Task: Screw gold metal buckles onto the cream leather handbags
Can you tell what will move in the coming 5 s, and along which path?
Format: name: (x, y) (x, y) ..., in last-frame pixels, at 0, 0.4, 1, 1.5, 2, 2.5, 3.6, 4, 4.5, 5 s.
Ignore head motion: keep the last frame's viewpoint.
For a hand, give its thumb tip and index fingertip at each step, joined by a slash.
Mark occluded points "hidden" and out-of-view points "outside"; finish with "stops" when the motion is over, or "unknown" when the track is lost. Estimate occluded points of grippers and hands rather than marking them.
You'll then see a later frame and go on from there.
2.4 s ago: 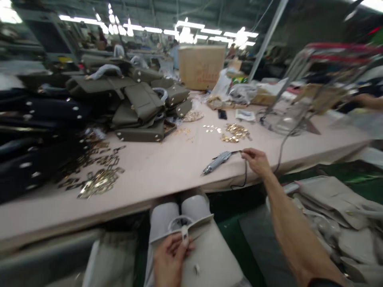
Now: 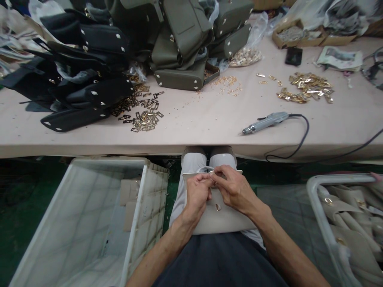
cream leather handbag: (219, 208) (221, 210) (222, 211) (220, 211) (220, 212) (219, 209) (211, 190) (212, 190) stops
gold buckle front piece: (212, 177) (214, 175) (217, 172) (215, 171) (215, 171) (215, 171) (213, 168) stops
left hand: (215, 179)/(215, 179) (214, 174)/(216, 179) (222, 175)/(224, 174) (221, 173)/(223, 177) (220, 173)/(221, 171) (221, 173)/(219, 170) (217, 167)/(216, 174) stops
right hand: (221, 184)/(210, 177) (220, 176)/(214, 178) (219, 173)/(216, 173) (215, 168)/(215, 171) (216, 165)/(216, 171) (214, 165)/(215, 171) (212, 159)/(215, 170) (211, 159)/(214, 169) (210, 162)/(214, 169) (211, 158)/(215, 167)

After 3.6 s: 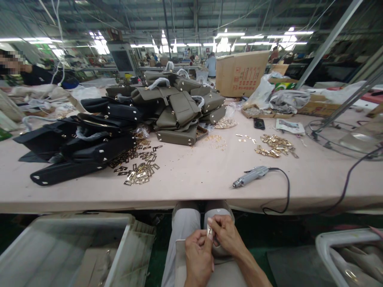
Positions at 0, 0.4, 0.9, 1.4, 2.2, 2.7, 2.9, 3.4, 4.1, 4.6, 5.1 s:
cream leather handbag: (209, 267) (210, 267) (211, 269) (213, 268) (200, 270) (196, 267) (194, 275) outside stops
gold buckle front piece: (209, 231) (209, 233) (209, 234) (209, 232) (207, 236) (203, 238) (201, 239) (205, 234) hidden hidden hidden
gold buckle backing plate: hidden hidden hidden hidden hidden (151, 167) (154, 169) (211, 220) (209, 237) stops
left hand: (214, 232)/(214, 240) (214, 230)/(214, 239) (214, 232)/(214, 241) (213, 231)/(213, 237) (209, 238)/(210, 240) (207, 239)/(205, 237) (204, 237)/(203, 242) (207, 236)/(210, 238) (209, 238)/(214, 229) stops
right hand: (207, 219)/(212, 234) (207, 220)/(210, 232) (206, 223)/(211, 233) (206, 219)/(212, 230) (159, 171)/(160, 168) (156, 171)/(154, 169) (157, 171)/(157, 170) (212, 220)/(212, 211) (209, 229)/(209, 228) (210, 228)/(211, 224) (212, 230)/(209, 228)

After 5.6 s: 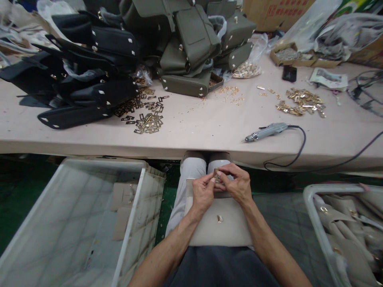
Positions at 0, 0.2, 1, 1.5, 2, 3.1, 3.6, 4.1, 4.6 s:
cream leather handbag: (219, 218) (220, 218) (220, 219) (216, 211) (204, 202) (217, 196) (214, 186) (216, 194) (218, 198)
left hand: (219, 178)/(220, 171) (219, 178)/(221, 172) (219, 178)/(220, 172) (216, 175)/(221, 179) (212, 175)/(216, 182) (215, 175)/(217, 181) (215, 173)/(217, 178) (215, 178)/(217, 181) (216, 179)/(218, 182)
right hand: (220, 172)/(217, 171) (220, 172)/(218, 172) (219, 173)/(218, 173) (213, 172)/(212, 173) (182, 143)/(179, 137) (251, 99)/(260, 94) (220, 98)/(227, 90) unknown

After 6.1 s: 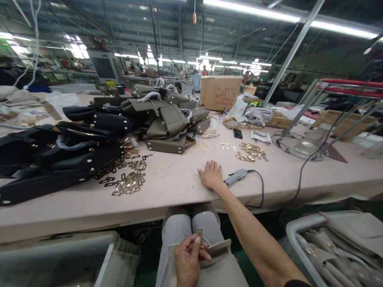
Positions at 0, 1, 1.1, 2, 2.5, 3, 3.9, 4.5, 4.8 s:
gray electric screwdriver: (235, 177) (235, 177) (235, 177) (235, 176) (242, 168) (237, 171) stops
right hand: (198, 170)/(208, 162) (205, 175)/(212, 168) (209, 176)/(215, 169) (234, 170)/(238, 171) (244, 161)/(245, 161) (237, 160)/(238, 163) stops

